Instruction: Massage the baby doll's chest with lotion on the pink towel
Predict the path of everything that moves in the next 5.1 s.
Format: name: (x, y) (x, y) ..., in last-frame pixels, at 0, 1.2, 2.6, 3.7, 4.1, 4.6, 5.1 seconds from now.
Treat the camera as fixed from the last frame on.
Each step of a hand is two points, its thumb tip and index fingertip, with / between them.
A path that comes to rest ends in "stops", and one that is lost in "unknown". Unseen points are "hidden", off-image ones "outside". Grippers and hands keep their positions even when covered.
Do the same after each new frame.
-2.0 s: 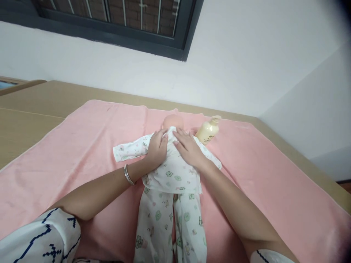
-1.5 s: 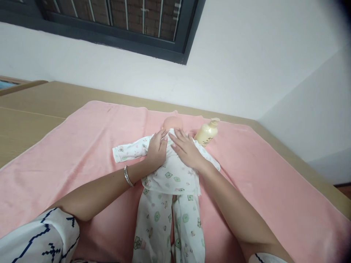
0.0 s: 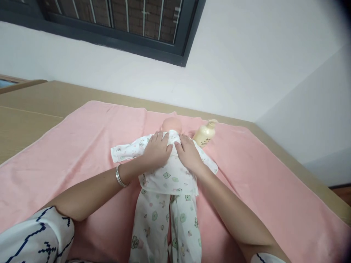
left hand: (170, 143)/(169, 133) (169, 141)/(170, 136) (171, 148)/(169, 140) (172, 147)/(169, 138) (167, 136)/(166, 138) (170, 143)/(168, 135) (169, 140)/(168, 139)
right hand: (176, 141)/(177, 134) (173, 147)/(174, 138) (176, 143)/(175, 135) (177, 140)/(178, 132) (174, 147)/(175, 150) (179, 140)/(177, 142) (173, 145)/(177, 138)

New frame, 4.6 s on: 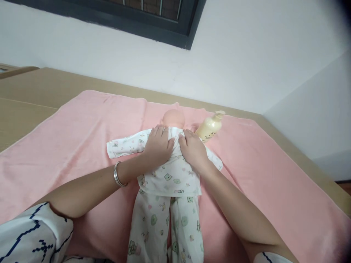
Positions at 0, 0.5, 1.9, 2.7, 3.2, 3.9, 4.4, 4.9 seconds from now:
baby doll in white patterned pajamas: (171, 173) (169, 172) (172, 173) (169, 170) (170, 172) (170, 171) (171, 168) (170, 165)
left hand: (171, 138)/(170, 129) (170, 134)/(169, 132) (174, 142)/(170, 131) (167, 132)/(164, 135) (168, 138)/(171, 130) (167, 138)/(171, 130) (169, 136)/(171, 128) (169, 133)/(170, 127)
right hand: (181, 134)/(178, 135) (174, 140)/(179, 132) (180, 132)/(179, 131) (169, 148)/(172, 135) (175, 138)/(175, 127) (170, 142)/(167, 130) (173, 137)/(168, 129) (173, 135)/(167, 128)

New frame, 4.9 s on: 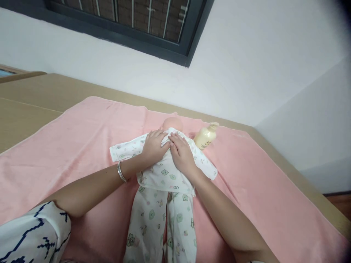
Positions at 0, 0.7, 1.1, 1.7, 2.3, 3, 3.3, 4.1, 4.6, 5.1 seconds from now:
baby doll in white patterned pajamas: (167, 171) (166, 164) (167, 167) (168, 168) (168, 166) (167, 163) stops
left hand: (167, 141)/(168, 135) (165, 135)/(168, 133) (166, 137)/(168, 131) (166, 138)/(169, 133) (166, 136)/(168, 131) (165, 136)/(167, 131) (183, 136)/(186, 129) (193, 109)/(200, 118) (166, 106)/(180, 113) (162, 110)/(173, 120)
right hand: (171, 142)/(166, 136) (169, 137)/(163, 132) (168, 127)/(179, 120) (165, 125)/(175, 116) (167, 123)/(178, 112) (177, 115)/(183, 103) (240, 116)/(238, 104) (214, 130)/(207, 129) (213, 126)/(209, 133) (200, 129)/(203, 122)

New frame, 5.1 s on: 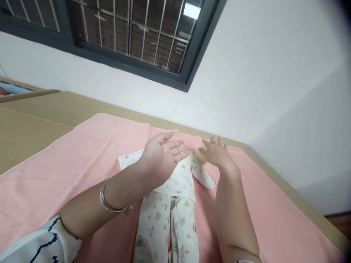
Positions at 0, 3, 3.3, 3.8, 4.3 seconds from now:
left hand: (174, 132)/(180, 139) (174, 133)/(185, 131) (168, 133)/(174, 134) (167, 146)/(170, 143) (167, 146)/(171, 143)

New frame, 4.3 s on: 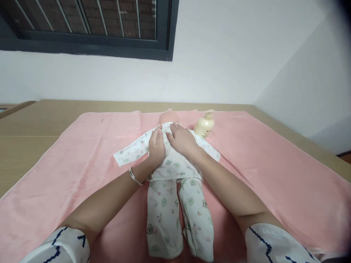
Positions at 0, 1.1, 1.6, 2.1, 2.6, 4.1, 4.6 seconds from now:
left hand: (159, 130)/(163, 126) (166, 133)/(165, 128) (166, 135)/(166, 128) (165, 133)/(165, 128) (166, 134)/(166, 129) (166, 134)/(165, 129) (168, 139)/(167, 131)
right hand: (167, 133)/(168, 126) (174, 131)/(176, 132) (168, 136)/(170, 130) (171, 136)/(171, 129) (172, 138)/(171, 130) (173, 135)/(175, 127) (174, 133)/(172, 131)

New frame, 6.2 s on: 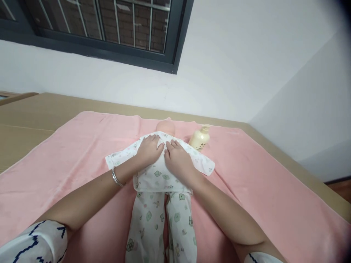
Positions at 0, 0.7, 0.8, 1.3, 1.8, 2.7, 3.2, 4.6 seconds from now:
left hand: (162, 143)/(160, 138) (161, 143)/(160, 137) (162, 143)/(159, 136) (164, 151)/(164, 140) (161, 144)/(163, 138) (162, 146)/(164, 139) (161, 143)/(162, 136) (163, 147)/(162, 140)

